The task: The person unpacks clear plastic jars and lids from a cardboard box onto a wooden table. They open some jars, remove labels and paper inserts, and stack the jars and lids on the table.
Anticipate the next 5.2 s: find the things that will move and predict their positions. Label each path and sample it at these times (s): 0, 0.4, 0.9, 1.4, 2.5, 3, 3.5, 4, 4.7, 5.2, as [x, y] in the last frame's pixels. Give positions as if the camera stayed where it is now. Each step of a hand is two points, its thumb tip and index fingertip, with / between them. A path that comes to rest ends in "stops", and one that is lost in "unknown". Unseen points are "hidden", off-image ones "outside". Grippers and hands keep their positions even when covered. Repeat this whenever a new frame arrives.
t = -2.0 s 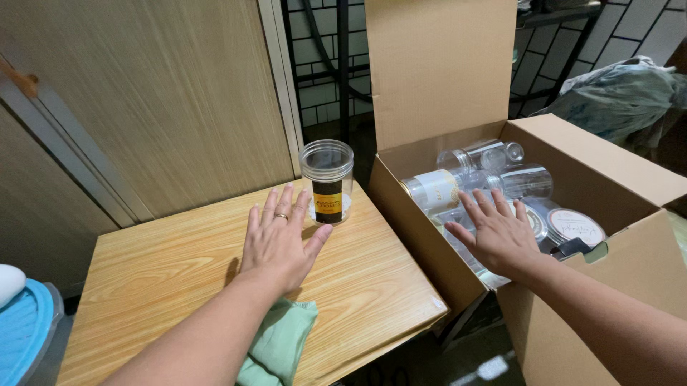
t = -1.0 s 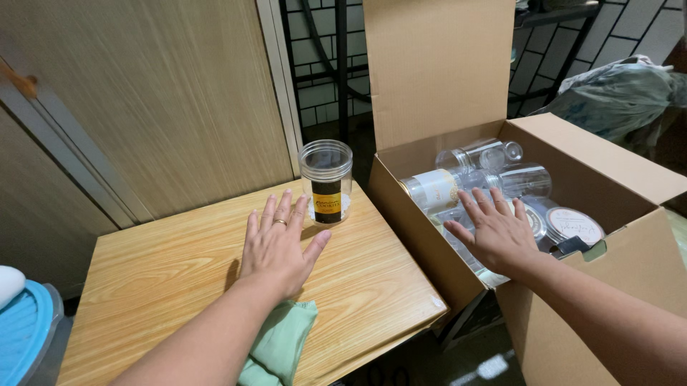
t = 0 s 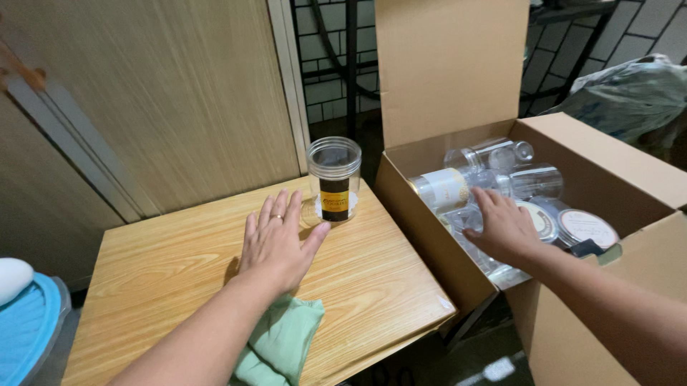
clear jar with black and yellow label: [335, 184] [335, 184] [342, 182] [299, 189] [79, 256] [79, 256] [79, 256] [79, 256] [79, 256] [107, 253]
clear jar with gold lid: [443, 189] [443, 189] [439, 185] [440, 159] [295, 223] [280, 220] [245, 242] [206, 228] [196, 196] [183, 197]
clear plastic lid: [334, 153] [334, 153] [341, 152] [290, 157] hidden [74, 223] [74, 223] [74, 223] [74, 223] [94, 218]
left hand: [325, 225]/[294, 191] [321, 215]/[291, 167] [357, 191]/[321, 132] [313, 183]/[266, 146] [151, 230]/[85, 187] [194, 245]/[179, 208] [273, 247]/[231, 201] [217, 226]/[195, 189] [211, 193]/[184, 155] [143, 237]/[82, 201]
right hand: [464, 232]/[474, 188] [441, 221]/[438, 164] [423, 211]/[440, 164] [419, 163]/[462, 134] [278, 220]/[317, 177] [263, 238]/[309, 198] [275, 261]/[283, 217] [312, 255]/[325, 219] [319, 263]/[332, 222] [319, 265]/[329, 224]

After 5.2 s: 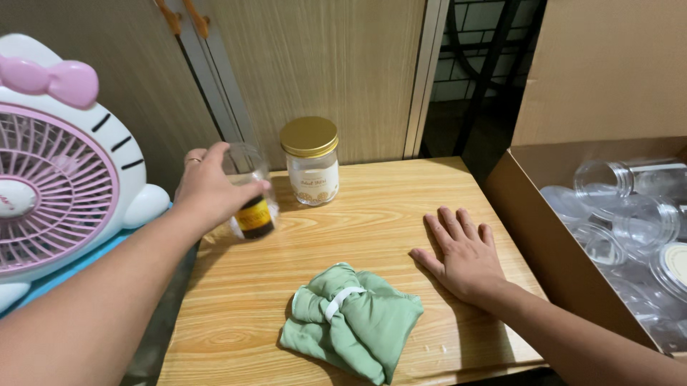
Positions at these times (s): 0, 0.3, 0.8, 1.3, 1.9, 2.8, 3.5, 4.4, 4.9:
clear jar with black and yellow label: [249, 198] [252, 175] [245, 165] stops
clear plastic jar: [660, 223] [660, 223] [660, 223] [660, 223] [660, 223] outside [478, 153] [384, 157] [384, 157]
clear plastic lid: [238, 163] [234, 142] [236, 136] stops
left hand: [267, 188]/[223, 144] [266, 164]/[233, 126] [305, 159]/[280, 111] [330, 193]/[324, 136] [414, 256]/[382, 217] [418, 270]/[385, 220] [415, 281]/[384, 222] [413, 278]/[385, 218] [411, 277]/[384, 217]
right hand: [415, 254]/[432, 214] [417, 253]/[434, 214] [417, 251]/[434, 213] [415, 253]/[431, 213] [583, 210]/[581, 196] [628, 246]/[637, 198] [484, 126]/[509, 116] [528, 142]/[520, 137] [600, 220]/[580, 175]

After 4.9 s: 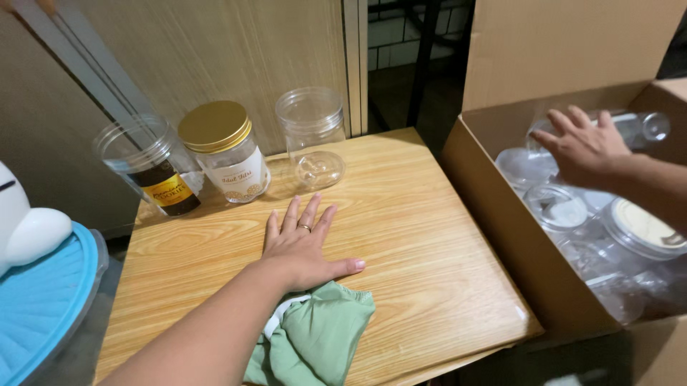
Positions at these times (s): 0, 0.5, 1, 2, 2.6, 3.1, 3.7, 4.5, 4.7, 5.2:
clear plastic jar: [585, 131] [582, 136] [539, 87] [396, 166] stops
clear plastic lid: hidden hidden [558, 48] [400, 131] stops
left hand: [362, 270]/[331, 206] [360, 268]/[329, 204] [363, 267]/[333, 205] [331, 254]/[324, 206] [156, 303]/[142, 299] [104, 346]/[166, 372] [121, 341]/[159, 360] [109, 340]/[152, 351] [102, 344]/[145, 353] [167, 324]/[142, 330]
right hand: [555, 177]/[532, 132] [556, 175]/[539, 131] [523, 89]/[584, 36] [449, 122]/[460, 116] [432, 216]/[444, 204] [427, 238]/[434, 220] [424, 239]/[438, 217] [414, 240]/[429, 210] [412, 242]/[428, 209] [443, 217]/[452, 196]

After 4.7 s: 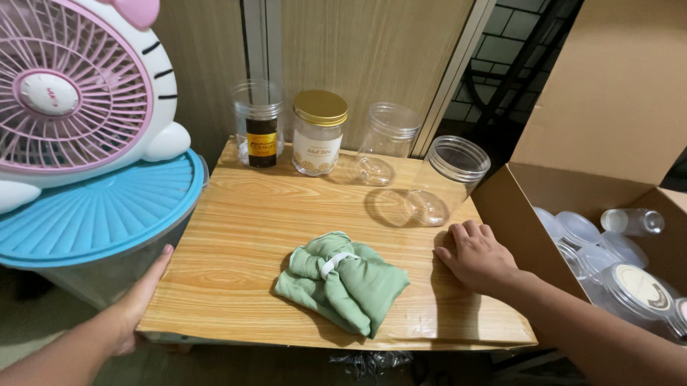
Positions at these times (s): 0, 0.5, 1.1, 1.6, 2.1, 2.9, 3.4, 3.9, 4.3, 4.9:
clear plastic jar: [444, 182] [444, 182] [444, 182] [444, 182] [444, 182] [444, 182] [444, 182] [416, 191] [396, 197] [365, 173]
clear plastic lid: [459, 157] [459, 157] [459, 157] [459, 157] [459, 157] [459, 157] [459, 157] [449, 168] [443, 202] [425, 149]
left hand: [169, 247]/[181, 274] [223, 250]/[194, 251] [341, 265]/[319, 222] [340, 259]/[317, 219] [340, 259]/[318, 218] [342, 261]/[318, 221] [340, 261]/[316, 221] [345, 207]/[316, 195] [360, 154]/[341, 147] [312, 140]/[335, 184]
right hand: [437, 250]/[455, 230] [464, 241]/[474, 228] [509, 264]/[497, 289] [484, 266]/[468, 271] [498, 242]/[490, 263] [533, 236]/[523, 219] [478, 148]/[490, 143] [437, 158]/[449, 149] [440, 153]/[411, 175] [417, 153]/[420, 97]

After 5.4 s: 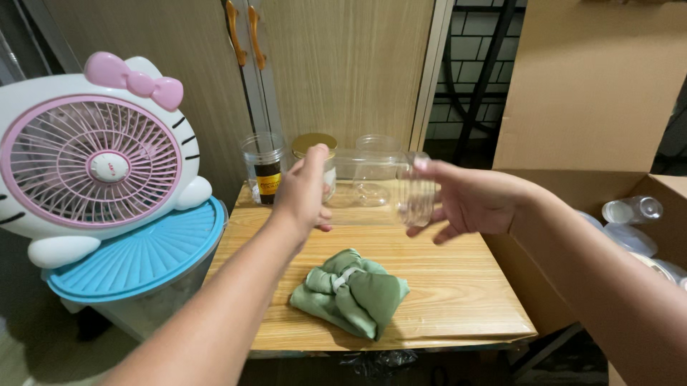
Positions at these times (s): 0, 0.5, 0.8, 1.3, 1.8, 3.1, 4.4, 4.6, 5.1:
clear jar with black and yellow label: [265, 172] [265, 172] [265, 172] [265, 172] [265, 172] [275, 171] [384, 225] stops
clear plastic jar: [370, 189] [360, 207] [357, 206] [343, 208] [355, 214] [390, 186] [398, 134] [381, 139] [273, 170]
clear plastic lid: [420, 190] [411, 206] [407, 203] [429, 212] [433, 270] stops
clear plastic lid: [263, 145] [263, 145] [263, 145] [263, 145] [263, 145] [273, 143] [387, 198] stops
left hand: [323, 150]/[323, 161] [314, 166]/[318, 180] [310, 170]/[312, 188] [293, 189]/[311, 217] [304, 204]/[322, 231] [268, 170]/[268, 154] [388, 188]/[363, 139] [382, 183]/[354, 101] [297, 174]/[242, 138]
right hand: [416, 163]/[397, 171] [406, 165]/[380, 203] [407, 158]/[393, 181] [410, 211]/[418, 187] [406, 266]/[415, 206] [411, 191]/[418, 188] [421, 148]/[431, 143] [399, 159]/[404, 155] [375, 201]/[380, 163]

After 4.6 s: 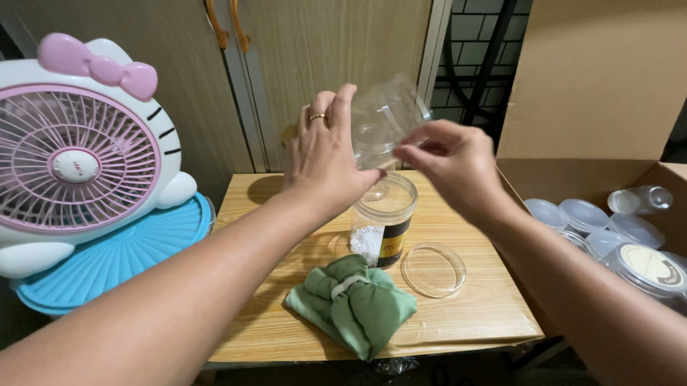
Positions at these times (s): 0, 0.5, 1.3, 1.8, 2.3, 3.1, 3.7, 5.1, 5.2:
clear jar with black and yellow label: [382, 223] [382, 223] [373, 202] [370, 197] [367, 205] [360, 198] [355, 206] [327, 193] [330, 195]
clear plastic jar: [378, 129] [260, 164] [248, 155] stops
clear plastic lid: [385, 194] [385, 194] [377, 175] [407, 168] [419, 193] [420, 196] [414, 199] [459, 267] [456, 268]
left hand: [379, 177]/[347, 85] [287, 167]/[225, 128] [263, 169]/[220, 152] [335, 167]/[330, 180] [334, 179]/[318, 168] [314, 155]/[336, 186] [315, 163]/[334, 205] [277, 180]/[309, 215] [281, 182]/[310, 216]
right hand: [399, 151]/[404, 146] [372, 198]/[377, 155] [369, 207]/[375, 157] [401, 147]/[396, 153] [408, 142]/[391, 167] [408, 142]/[389, 176] [409, 177]/[391, 174] [454, 300]/[437, 233] [438, 297]/[430, 237]

